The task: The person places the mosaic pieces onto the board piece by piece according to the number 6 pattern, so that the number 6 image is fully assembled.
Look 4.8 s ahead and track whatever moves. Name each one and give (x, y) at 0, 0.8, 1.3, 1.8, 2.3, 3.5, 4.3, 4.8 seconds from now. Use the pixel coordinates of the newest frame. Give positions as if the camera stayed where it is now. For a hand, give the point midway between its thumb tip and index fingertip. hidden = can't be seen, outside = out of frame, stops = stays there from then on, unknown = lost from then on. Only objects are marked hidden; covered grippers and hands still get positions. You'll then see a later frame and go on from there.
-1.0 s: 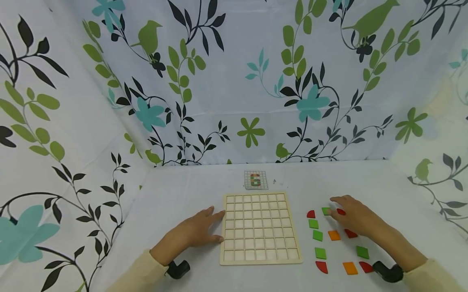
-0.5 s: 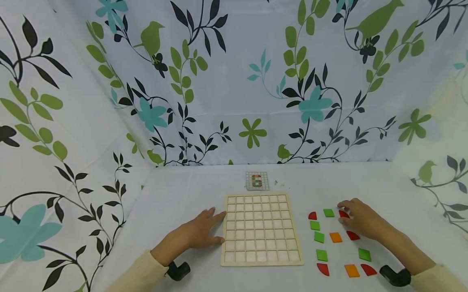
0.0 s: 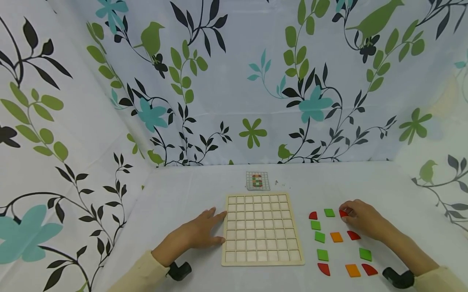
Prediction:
red quarter-circle tile: (344, 213) (333, 207) (307, 201) (284, 202) (269, 205) (265, 206) stops
right hand: (336, 215) (326, 209) (301, 204) (278, 205) (263, 207) (259, 207) (297, 194) (320, 210)

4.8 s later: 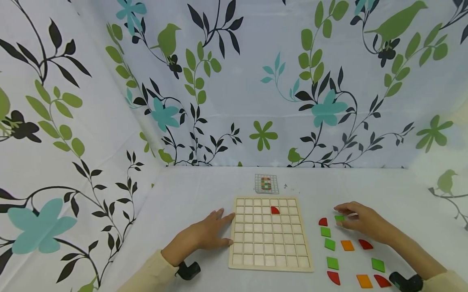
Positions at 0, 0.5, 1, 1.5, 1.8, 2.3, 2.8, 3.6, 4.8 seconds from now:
green square tile: (339, 218) (339, 218) (340, 220) (326, 207) (306, 203) (285, 207) (270, 209) (265, 210) (266, 210)
right hand: (330, 216) (335, 222) (335, 220) (321, 207) (304, 205) (282, 208) (266, 210) (261, 212) (303, 201)

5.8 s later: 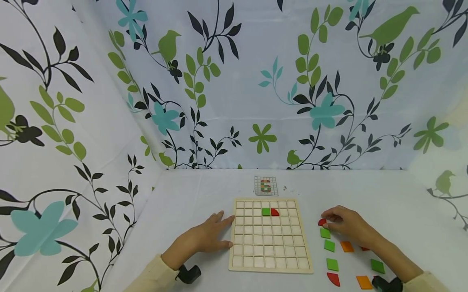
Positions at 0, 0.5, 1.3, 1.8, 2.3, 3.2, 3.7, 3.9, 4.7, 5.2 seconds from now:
red quarter-circle tile: (322, 222) (322, 222) (303, 212) (279, 209) (262, 208) (257, 212) stops
right hand: (318, 221) (319, 222) (300, 213) (275, 210) (258, 210) (252, 214) (254, 213) (262, 209) (314, 210) (345, 228)

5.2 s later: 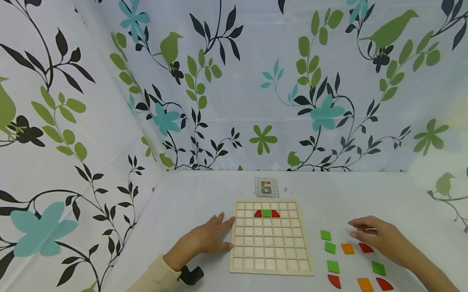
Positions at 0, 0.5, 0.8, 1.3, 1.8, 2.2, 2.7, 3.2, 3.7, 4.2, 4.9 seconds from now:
right hand: (346, 230) (356, 247) (356, 247) (357, 247) (358, 247) (357, 247) (356, 247) (356, 246) (339, 236) (324, 237) (319, 235)

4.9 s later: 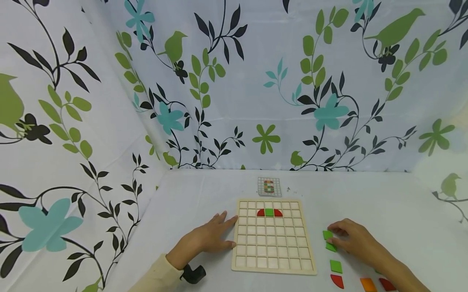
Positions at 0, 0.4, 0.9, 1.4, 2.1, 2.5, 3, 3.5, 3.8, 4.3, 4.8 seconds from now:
green square tile: (328, 235) (328, 236) (328, 235) (327, 236) (314, 222) (282, 218) (264, 222) stops
right hand: (322, 235) (322, 237) (323, 236) (322, 236) (309, 224) (276, 219) (259, 224) (256, 221) (256, 223) (254, 223) (270, 220)

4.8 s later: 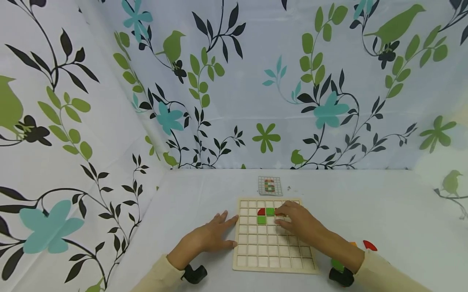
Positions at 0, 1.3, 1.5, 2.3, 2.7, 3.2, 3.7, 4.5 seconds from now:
red quarter-circle tile: (369, 247) (369, 247) (369, 247) (367, 243) (348, 232) (312, 223) (288, 228) hidden
right hand: (271, 219) (361, 246) (361, 245) (360, 244) (342, 234) (306, 226) (281, 230) unknown

